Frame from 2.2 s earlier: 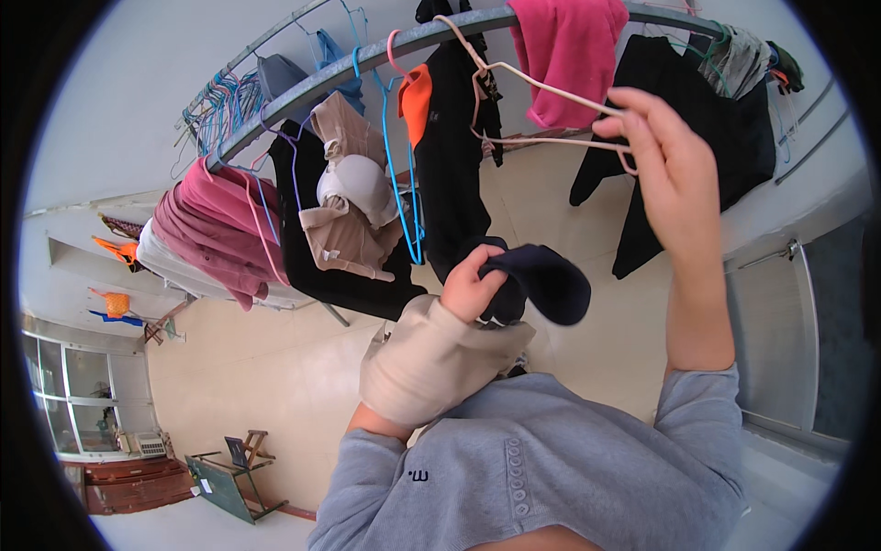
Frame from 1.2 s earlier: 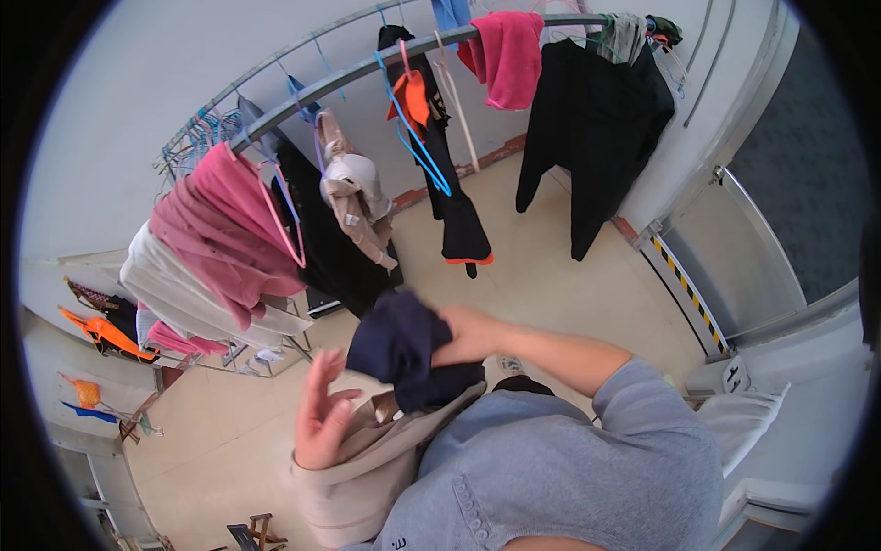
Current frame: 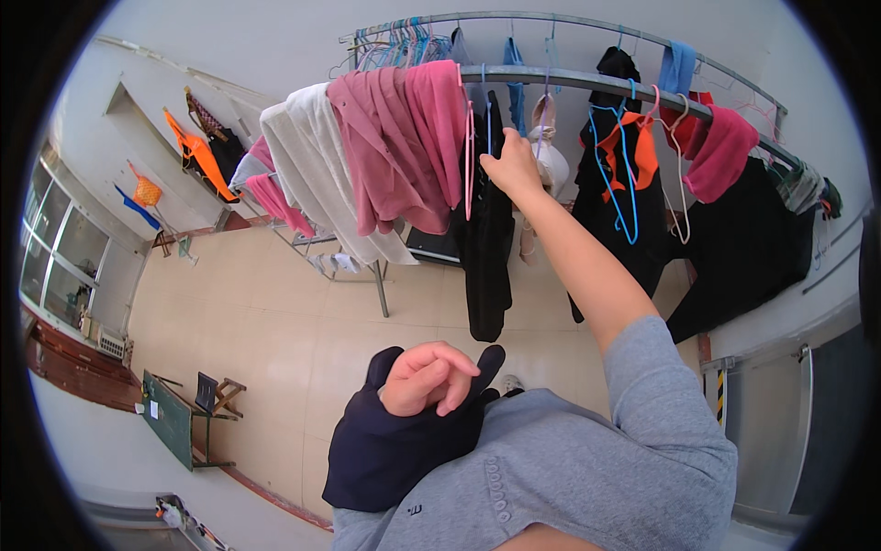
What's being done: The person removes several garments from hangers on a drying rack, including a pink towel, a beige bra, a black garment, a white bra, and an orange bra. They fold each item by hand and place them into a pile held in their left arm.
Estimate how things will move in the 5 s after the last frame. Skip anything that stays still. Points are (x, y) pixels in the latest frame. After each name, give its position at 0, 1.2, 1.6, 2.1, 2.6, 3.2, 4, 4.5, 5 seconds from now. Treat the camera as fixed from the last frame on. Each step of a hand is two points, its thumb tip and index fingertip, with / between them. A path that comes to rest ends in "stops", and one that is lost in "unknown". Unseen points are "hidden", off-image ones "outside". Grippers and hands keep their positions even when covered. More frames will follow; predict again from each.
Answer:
navy garment: (392, 444) (415, 405) (405, 431) (379, 461) (376, 445) (385, 417) (375, 415) (379, 418) (371, 421)
beige garment: hidden (434, 340) (426, 356) (411, 383) (427, 357) (456, 328) (399, 345) hidden hidden
light blue hanger: (489, 124) (517, 189) (548, 235) (445, 389) (583, 309) (576, 256) (542, 149) stops
black leggings: (493, 227) (516, 282) (523, 295) (458, 319) (496, 329) (563, 308) (521, 207) (523, 174) (523, 174)
light pink hanger: (469, 158) (469, 158) (469, 158) (469, 158) (469, 158) (469, 158) (469, 158) (466, 153) (487, 147)
black pants with white waist trim: (471, 234) (471, 234) (471, 234) (471, 234) (471, 234) (471, 234) (471, 234) (465, 204) (453, 237)
left hand: (437, 364)/(472, 372) (519, 304)/(512, 291) (485, 331)/(495, 319) (454, 422)/(494, 337) (411, 393)/(450, 370) (450, 364)/(482, 356) (370, 323)/(388, 304) (401, 332)/(419, 318) (415, 328)/(429, 311)
right hand: (487, 156)/(506, 128) (518, 200)/(512, 203) (552, 243)/(542, 246) (505, 417)/(494, 416) (617, 326)/(597, 336) (580, 253)/(566, 255) (540, 145)/(535, 139) (458, 154)/(455, 161) (484, 144)/(478, 148)

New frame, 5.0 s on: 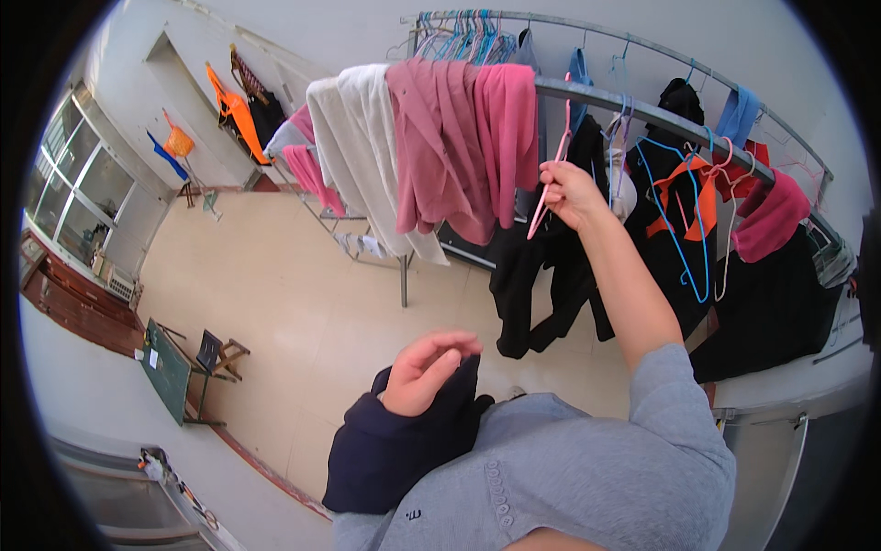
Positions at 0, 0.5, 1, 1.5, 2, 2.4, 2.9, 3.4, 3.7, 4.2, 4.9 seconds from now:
navy garment: (392, 444) (393, 443) (398, 443) (398, 458) (397, 467) (391, 467) (391, 478) (402, 480) (393, 486) (389, 484) (387, 476)
beige garment: hidden hidden (432, 379) (441, 395) (428, 407) (432, 407) (413, 418) (430, 422) (419, 429) (414, 423) (405, 418)
light pink hanger: (553, 165) (540, 195) (512, 270) (515, 300) (506, 328) (470, 325) (460, 332) (377, 371) (340, 393) (316, 378) (365, 340)
black pants with white waist trim: (520, 275) (518, 306) (490, 313) (492, 336) (480, 357) (443, 357) (424, 366) (386, 390) (373, 398) (346, 394) (360, 379)
left hand: (454, 356)/(472, 339) (482, 353)/(492, 323) (542, 383)/(533, 333) (545, 407)/(525, 399) (534, 413)/(515, 403) (530, 417)/(509, 413) (503, 411)/(491, 404) (519, 417)/(502, 417) (508, 431)/(498, 428) (498, 426)/(494, 423) (493, 407)/(480, 398)
right hand: (550, 161)/(543, 165) (541, 199)/(534, 203) (534, 254)/(526, 274) (539, 273)/(525, 286) (549, 291)/(533, 305) (514, 293)/(498, 306) (518, 283)/(506, 296) (458, 334)/(439, 322) (442, 341)/(420, 335) (424, 314)/(398, 307) (479, 259)/(445, 259)

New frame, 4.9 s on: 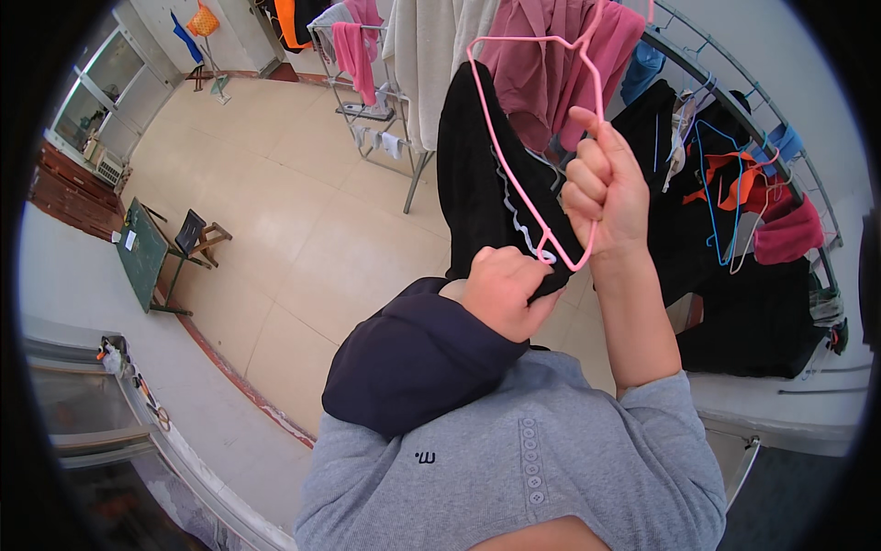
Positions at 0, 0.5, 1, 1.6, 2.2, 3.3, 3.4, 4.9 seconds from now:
navy garment: (416, 361) (415, 362) (399, 325) (395, 325) (380, 362) (398, 360) (392, 349) (640, 342)
beige garment: (454, 289) hidden hidden (453, 369) hidden (478, 297) (469, 293) hidden
light pink hanger: (544, 124) (559, 142) (607, 215) (655, 197) (663, 108) stops
black pants with white waist trim: (489, 186) (516, 197) (453, 215) (434, 189) (439, 253) (597, 211) (623, 228) (631, 389)
left hand: (557, 291)/(549, 277) (533, 278)/(536, 263) (453, 180)/(428, 156) (390, 177)/(380, 171) (376, 233)/(371, 221) (506, 228)/(524, 182) (473, 214)/(505, 191) (680, 318)/(683, 331)
right hand: (606, 125)/(575, 114) (618, 128)/(585, 115) (717, 296)/(671, 315) (687, 206)/(669, 206) (659, 93)/(649, 87) (591, 239)/(597, 210) (642, 232)/(646, 203) (702, 238)/(691, 222)

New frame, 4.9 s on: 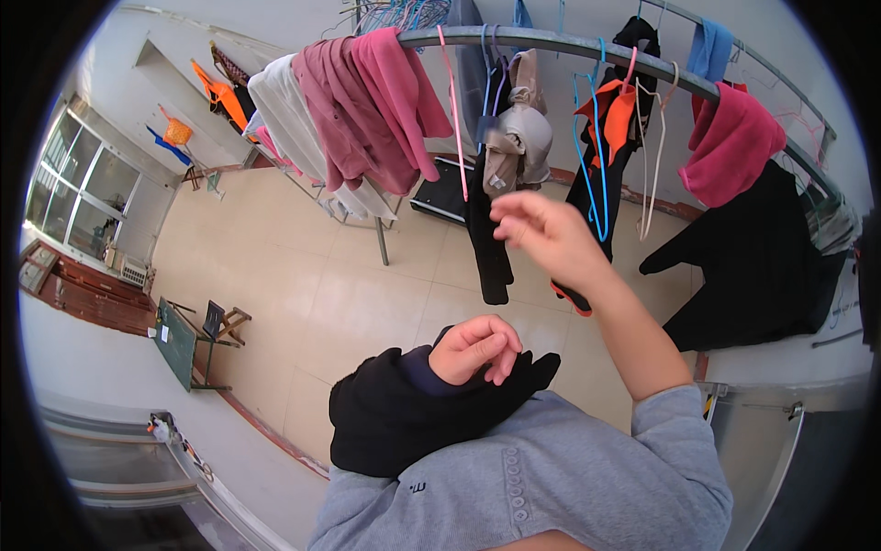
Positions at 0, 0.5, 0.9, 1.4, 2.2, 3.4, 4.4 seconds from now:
navy garment: (424, 372) (337, 350) (333, 339) (329, 324) (414, 293) (390, 294) (363, 313)
black pants with white waist trim: (413, 420) (334, 392) (325, 379) (314, 363) (371, 327) (364, 334) (352, 345)
purple hanger: (498, 76) (498, 76) (500, 77) (558, 86) (531, 283) (564, 235) (534, 193)
white bra: (523, 138) (523, 138) (518, 115) (535, 139) (528, 346) (522, 308) (475, 266)
beige bra: (505, 163) (505, 163) (484, 90) (525, 197) (570, 381) (591, 345) (562, 330)
left hand: (498, 335)/(516, 348) (391, 314)/(408, 325) unknown
right hand: (506, 230)/(496, 216) (453, 129)/(462, 119) (502, 119)/(523, 95) (566, 109)/(569, 119) (586, 354)/(583, 340) (667, 333)/(653, 315) (624, 274)/(614, 253)

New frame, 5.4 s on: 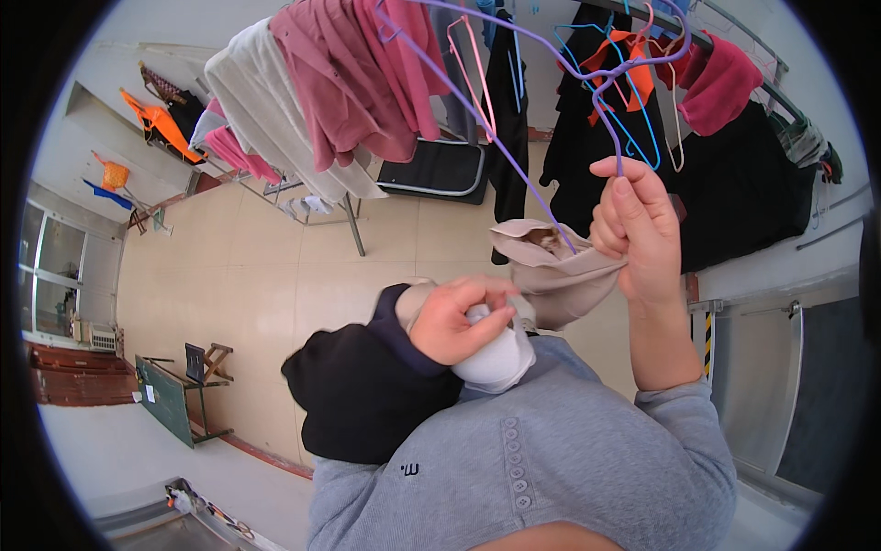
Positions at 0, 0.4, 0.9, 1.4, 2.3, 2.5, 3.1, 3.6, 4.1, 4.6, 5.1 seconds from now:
navy garment: (403, 342) (426, 337) (409, 324) (370, 347) (375, 359) (366, 365) (376, 351) (461, 336) (547, 377) (542, 402) (510, 395)
beige garment: (414, 300) (435, 291) (433, 282) hidden hidden hidden hidden hidden hidden hidden hidden
light blue hanger: (516, 58) (516, 58) (516, 58) (516, 58) (516, 58) (514, 55) (557, 108) (508, 302) (575, 336) (578, 354) (554, 357)
black leggings: (508, 124) (508, 124) (508, 124) (508, 124) (508, 124) (502, 128) (544, 178) (564, 311) (583, 304) (588, 329) (584, 333)
black pants with white waist trim: (369, 393) (375, 383) (367, 375) (365, 404) (373, 417) (365, 422) (350, 397) (419, 377) (538, 436) (529, 464) (482, 452)
purple hanger: (544, 103) (529, 111) (767, 151) (617, 106) (586, 68) stops
white bra: (493, 351) (523, 349) (502, 355) (467, 346) (469, 351) (460, 357) (469, 359) (540, 368) (616, 374) (615, 390) (590, 399)
beige bra: (557, 273) (505, 260) (542, 297) (497, 288) (485, 289) (482, 293) (493, 302) (560, 336) (626, 339) (627, 357) (610, 365)
black shirt with orange collar: (599, 124) (599, 124) (599, 124) (599, 124) (599, 124) (599, 124) (599, 124) (599, 124) (607, 144) (601, 150) (631, 160)
pink plastic hanger: (637, 41) (637, 41) (637, 41) (637, 41) (637, 41) (637, 41) (637, 41) (637, 41) (637, 41) (620, 39) (652, 50)
left hand: (508, 320)/(510, 301) (535, 319)/(523, 306) (512, 323)/(516, 295) (455, 306)/(464, 294) (452, 312)/(456, 318) (444, 318)/(449, 323) (454, 312)/(471, 270) (531, 304)/(552, 328) (592, 330)/(604, 346) (597, 347)/(609, 359) (580, 351)/(594, 364)
right hand: (620, 186)/(594, 171) (559, 211)/(534, 197) (790, 252)/(788, 212) (661, 138)/(652, 120) (518, 75)/(528, 48) (513, 72)/(520, 65) (570, 147)/(571, 127) (635, 235)/(625, 223) (594, 114)/(594, 105) (600, 120)/(594, 111) (664, 121)/(664, 119)

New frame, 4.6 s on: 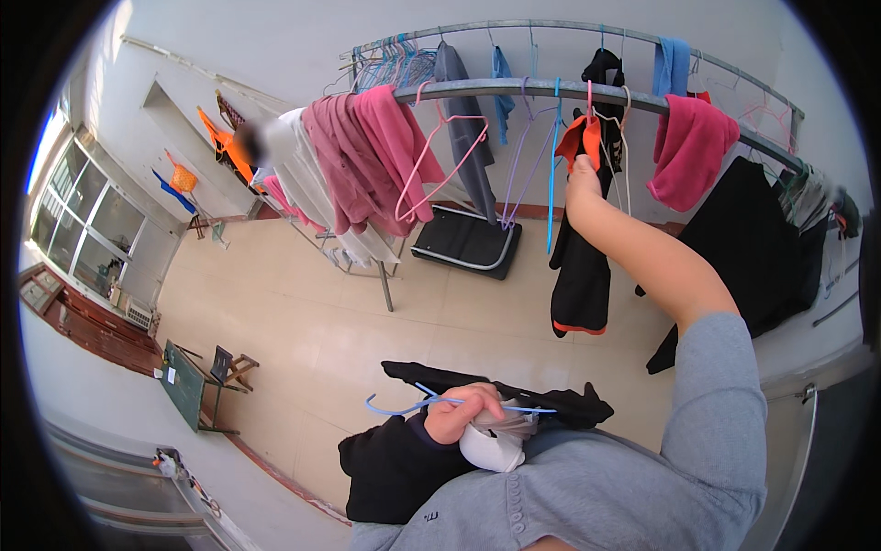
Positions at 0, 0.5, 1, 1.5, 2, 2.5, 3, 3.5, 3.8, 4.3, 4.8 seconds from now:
navy garment: (418, 430) (403, 419) (397, 410) (397, 404) hidden hidden hidden hidden hidden hidden hidden
light blue hanger: (461, 404) (436, 403) (434, 394) (429, 384) (448, 378) (453, 375) (447, 378) (439, 380) (441, 374) (420, 327) hidden
black leggings: (502, 393) (495, 393) (490, 389) (502, 388) (509, 379) (505, 377) (499, 379) (488, 378) (496, 373) (498, 345) hidden
black pants with white waist trim: (392, 471) (371, 455) (367, 439) (370, 431) (383, 425) (387, 429) (386, 440) (383, 444) (381, 442) (383, 418) hidden
white bra: (491, 445) (469, 446) (460, 441) (460, 432) (470, 427) (475, 424) (473, 426) (467, 425) (464, 420) (443, 368) hidden
beige bra: (512, 420) (493, 422) (486, 419) (486, 409) (497, 405) (501, 401) (496, 399) (491, 399) (499, 392) (479, 379) hidden
black shirt with orange collar: (581, 234) (581, 245) (583, 246) (622, 238) (647, 235) (614, 232) (593, 239) (593, 239) (587, 291) (575, 373) (301, 398)
pink plastic hanger: (591, 121) (601, 131) (614, 148) (644, 165) (657, 172) (656, 192) (607, 181) (601, 181) (627, 181) (608, 185) (608, 185)
left hand: (477, 401)/(497, 418) (464, 401)/(482, 418) (449, 396)/(466, 414) (444, 385)/(460, 403) (453, 378)/(467, 394) (457, 376)/(469, 393) (451, 381)/(464, 397) (443, 381)/(458, 398) (429, 367)/(455, 394) (407, 307)/(434, 336) (472, 278)/(490, 305)
right hand: (579, 204)/(578, 195) (622, 202)/(624, 200) (653, 192)/(675, 207) (705, 236)/(711, 235) (704, 258)/(710, 246) (649, 269)/(648, 255) (619, 203)/(614, 196) (614, 212)/(613, 208) (613, 258)/(610, 255) (641, 337)/(633, 328) (232, 301)/(239, 262)

